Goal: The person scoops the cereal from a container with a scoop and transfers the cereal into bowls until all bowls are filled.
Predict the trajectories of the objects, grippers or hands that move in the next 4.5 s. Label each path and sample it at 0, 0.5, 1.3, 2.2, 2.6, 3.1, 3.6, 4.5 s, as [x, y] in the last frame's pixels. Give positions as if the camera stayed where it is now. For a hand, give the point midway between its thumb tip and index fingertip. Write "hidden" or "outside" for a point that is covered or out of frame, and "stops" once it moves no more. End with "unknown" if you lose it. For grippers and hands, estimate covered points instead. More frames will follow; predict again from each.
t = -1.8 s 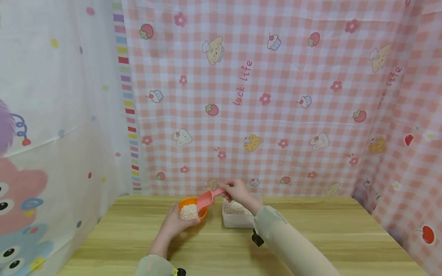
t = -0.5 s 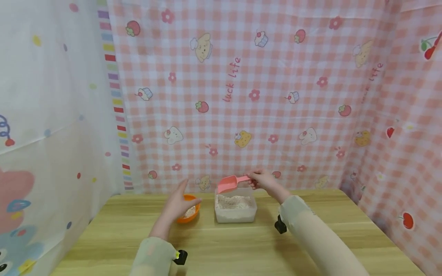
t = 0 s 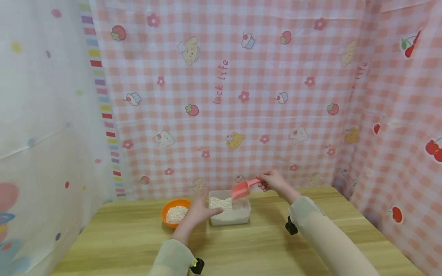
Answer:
pink plastic scoop: [243, 189] [248, 189] [241, 194] [232, 198] [234, 199] stops
right hand: [254, 176] [255, 176] [246, 182] [240, 187] [244, 187] [250, 190] stops

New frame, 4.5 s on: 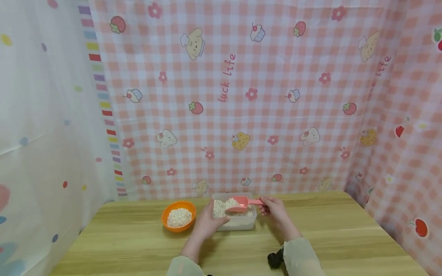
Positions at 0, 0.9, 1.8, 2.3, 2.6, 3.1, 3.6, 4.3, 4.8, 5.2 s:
pink plastic scoop: [241, 203] [243, 201] [229, 185] [210, 190] [205, 193] [201, 198] [199, 202] [194, 207] [191, 209] [198, 203]
left hand: [219, 204] [218, 199] [182, 199] [178, 208] stops
right hand: [256, 196] [259, 194] [245, 177] [226, 180] [221, 181] [216, 185] [212, 187] [205, 191] [201, 192] [209, 187]

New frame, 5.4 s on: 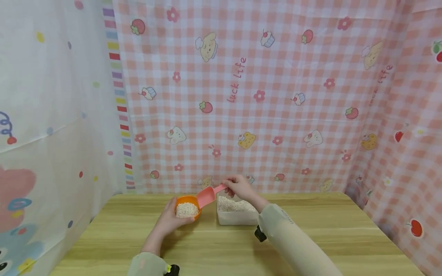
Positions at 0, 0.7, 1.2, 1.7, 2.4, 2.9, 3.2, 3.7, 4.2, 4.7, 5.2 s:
pink plastic scoop: [209, 195] [241, 186] [250, 191] [250, 196] [248, 197] [245, 201] [243, 202] [241, 202] [239, 202] stops
left hand: [186, 204] [208, 188] [224, 195] [225, 199] stops
right hand: [220, 181] [252, 175] [259, 179] [260, 182] [259, 183] [256, 188] [255, 189] [254, 191] [252, 190] stops

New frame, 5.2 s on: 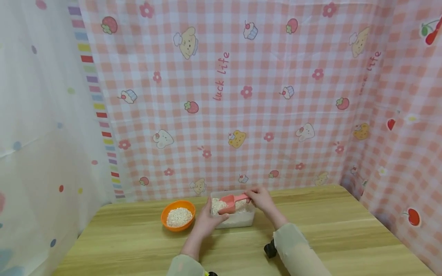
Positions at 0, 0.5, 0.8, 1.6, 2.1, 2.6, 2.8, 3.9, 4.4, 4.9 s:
pink plastic scoop: [230, 202] [234, 201] [236, 202] [239, 200] [239, 196] [239, 197] [239, 197] [229, 185] [215, 188] [203, 192]
right hand: [242, 190] [250, 191] [251, 192] [253, 191] [255, 188] [254, 189] [254, 189] [246, 176] [231, 178] [219, 180]

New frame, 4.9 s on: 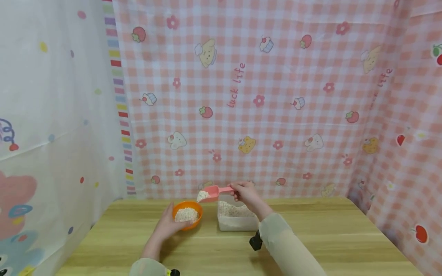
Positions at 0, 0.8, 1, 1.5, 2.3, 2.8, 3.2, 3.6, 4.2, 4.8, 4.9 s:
pink plastic scoop: [211, 193] [196, 199] [191, 202] [191, 206] [202, 200] [207, 198] [226, 191] [245, 190] [252, 196] [252, 203] [252, 205]
left hand: [183, 208] [183, 211] [183, 211] [183, 211] [183, 212] [183, 206] [199, 194] [223, 197] [225, 201] stops
right hand: [227, 183] [211, 187] [206, 189] [201, 192] [211, 186] [219, 183] [238, 177] [254, 178] [256, 182] [251, 189] [251, 190]

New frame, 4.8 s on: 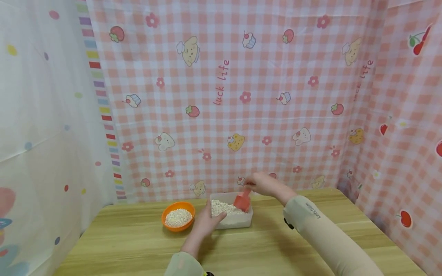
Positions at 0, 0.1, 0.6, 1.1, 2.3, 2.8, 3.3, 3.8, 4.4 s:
pink plastic scoop: [243, 200] [243, 202] [242, 205] [236, 206] [238, 194] [239, 190] [232, 187] [217, 189] [202, 194]
left hand: [216, 202] [216, 202] [216, 202] [216, 202] [216, 203] [215, 203] [206, 196] [185, 199] [175, 211]
right hand: [242, 186] [242, 187] [249, 191] [246, 194] [252, 185] [252, 179] [246, 177] [231, 179] [217, 181]

